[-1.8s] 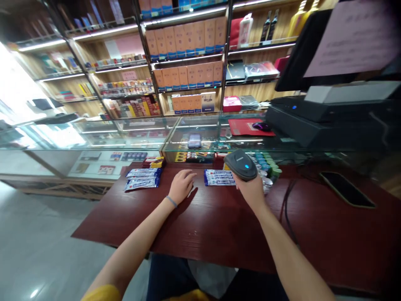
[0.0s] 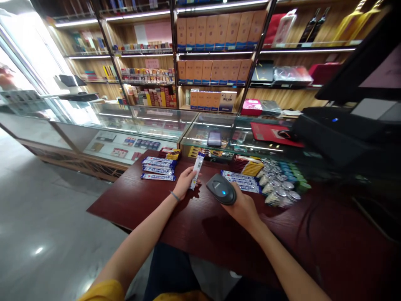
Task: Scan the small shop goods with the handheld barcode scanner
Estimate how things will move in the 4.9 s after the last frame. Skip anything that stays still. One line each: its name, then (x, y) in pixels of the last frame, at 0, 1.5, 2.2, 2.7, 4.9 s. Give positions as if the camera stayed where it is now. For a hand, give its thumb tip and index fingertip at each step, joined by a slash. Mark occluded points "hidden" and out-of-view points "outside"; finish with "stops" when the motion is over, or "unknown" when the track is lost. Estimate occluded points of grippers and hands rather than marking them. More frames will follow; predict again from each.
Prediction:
gray handheld barcode scanner: (222, 190) (293, 171) (293, 172) (266, 174) (237, 180)
blue and white stick packet: (197, 171) (249, 187) (250, 188) (243, 191) hidden
blue and white stick packet: (158, 177) (158, 177) (158, 177) (158, 177) (197, 166)
left hand: (199, 170)/(199, 169) (241, 191)/(244, 189) (242, 192)/(247, 189) (207, 175)/(210, 170) (197, 169)/(198, 167)
right hand: (223, 198)/(224, 186) (277, 177)/(286, 170) (277, 176)/(286, 171) (256, 181)/(263, 173) (234, 189)/(240, 178)

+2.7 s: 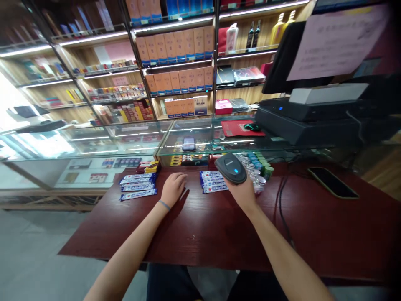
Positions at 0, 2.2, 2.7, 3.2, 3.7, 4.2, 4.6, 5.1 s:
gray handheld barcode scanner: (231, 169) (209, 181) (250, 162) (257, 162) (257, 162) (256, 162) (253, 163) (228, 169)
blue and white stick packet: (138, 195) (175, 174) (220, 188) (221, 189) (219, 183) stops
left hand: (185, 181)/(188, 176) (173, 178)/(175, 176) (208, 190)/(212, 188) (216, 194)/(222, 192) (215, 186)/(219, 185) (215, 185)/(219, 184) (215, 185)/(220, 183) (185, 181)/(188, 176)
right hand: (224, 177)/(229, 168) (208, 190)/(212, 177) (239, 170)/(245, 164) (245, 167)/(252, 161) (244, 168)/(251, 162) (243, 168)/(249, 165) (241, 169)/(248, 165) (221, 177)/(226, 169)

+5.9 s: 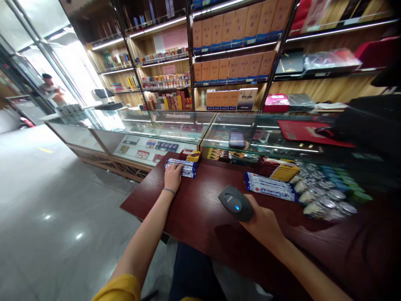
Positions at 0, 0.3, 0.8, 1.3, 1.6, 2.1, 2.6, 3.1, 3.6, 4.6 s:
gray handheld barcode scanner: (236, 204) (241, 201) (239, 202) (268, 190) (287, 181) (338, 177) (349, 179) (345, 179) (329, 180) (240, 198)
blue and white stick packet: (180, 172) (182, 170) (207, 180) (210, 175) (237, 180) (271, 192) (272, 193) (273, 195) stops
left hand: (180, 170)/(185, 166) (187, 170)/(189, 165) (212, 179)/(210, 179) (211, 176)/(212, 173) (231, 184)/(237, 178) (270, 198)/(275, 198) (270, 197)/(278, 198) (270, 197)/(277, 197) (258, 188)/(262, 184) (178, 173)/(183, 169)

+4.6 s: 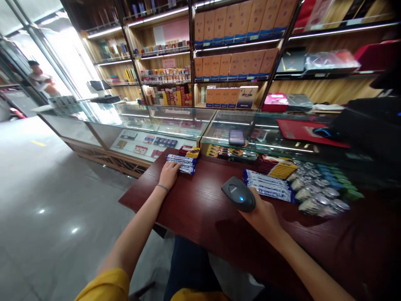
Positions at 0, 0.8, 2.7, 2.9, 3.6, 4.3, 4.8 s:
gray handheld barcode scanner: (239, 194) (253, 190) hidden (336, 179) (304, 179) (238, 191) (240, 195)
blue and white stick packet: (179, 169) (221, 169) (279, 190) (280, 190) (272, 192) (272, 192) hidden
left hand: (177, 169)/(183, 165) (223, 167)/(222, 166) (269, 193)/(273, 193) (270, 194)/(274, 194) (245, 184)/(250, 183) (177, 171)/(181, 168) (182, 173)/(183, 173)
right hand: (241, 204)/(241, 194) (253, 199)/(257, 185) unknown

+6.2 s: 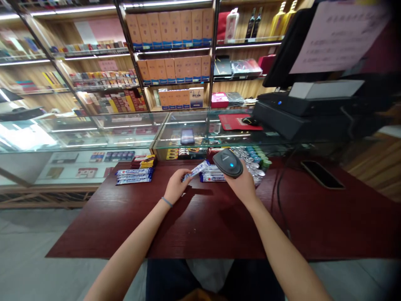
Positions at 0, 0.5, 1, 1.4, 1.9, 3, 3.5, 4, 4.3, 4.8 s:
gray handheld barcode scanner: (228, 163) (246, 157) (246, 157) (241, 159) (212, 171) (193, 191) (190, 193) (192, 192) (198, 184) (235, 161)
blue and white stick packet: (196, 171) (220, 180) (220, 179) (220, 181) hidden hidden hidden hidden hidden hidden
blue and white stick packet: (133, 181) (133, 181) (133, 181) (133, 181) (133, 181) (140, 175) (153, 179) (155, 179) (159, 174) (210, 165)
left hand: (192, 177)/(191, 174) (218, 184)/(220, 184) (218, 183)/(221, 183) (214, 182)/(217, 181) (158, 178)/(162, 176) (138, 179)/(142, 174) (153, 180)/(155, 178) (154, 181)/(156, 179) (161, 176)/(161, 172) (200, 170)/(202, 168)
right hand: (224, 172)/(230, 164) (238, 165)/(245, 158) (238, 165)/(245, 158) (233, 167)/(240, 160) (210, 179)/(213, 169) (197, 198)/(194, 188) (196, 200)/(194, 187) (196, 199)/(196, 188) (200, 191)/(201, 181) (230, 169)/(236, 162)

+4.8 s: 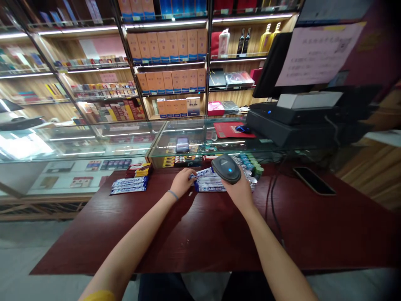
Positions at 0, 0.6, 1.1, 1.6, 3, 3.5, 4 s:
gray handheld barcode scanner: (226, 169) (238, 166) (237, 165) (232, 166) (197, 190) (192, 195) (194, 191)
blue and white stick packet: (204, 173) (216, 172) (215, 172) (212, 171) hidden hidden hidden
red and yellow snack packet: hidden hidden hidden hidden (142, 170) (156, 172) (157, 171)
left hand: (194, 178)/(196, 176) (208, 172)/(211, 172) (207, 173)/(213, 170) (199, 172)/(203, 169) (141, 173)/(142, 169) (157, 175)/(154, 173) (157, 175)/(155, 172)
right hand: (222, 177)/(227, 169) (230, 172)/(238, 164) (230, 173)/(236, 166) (225, 173)/(232, 166) (197, 196)/(197, 187) (196, 202)/(194, 192) (198, 197)/(199, 189)

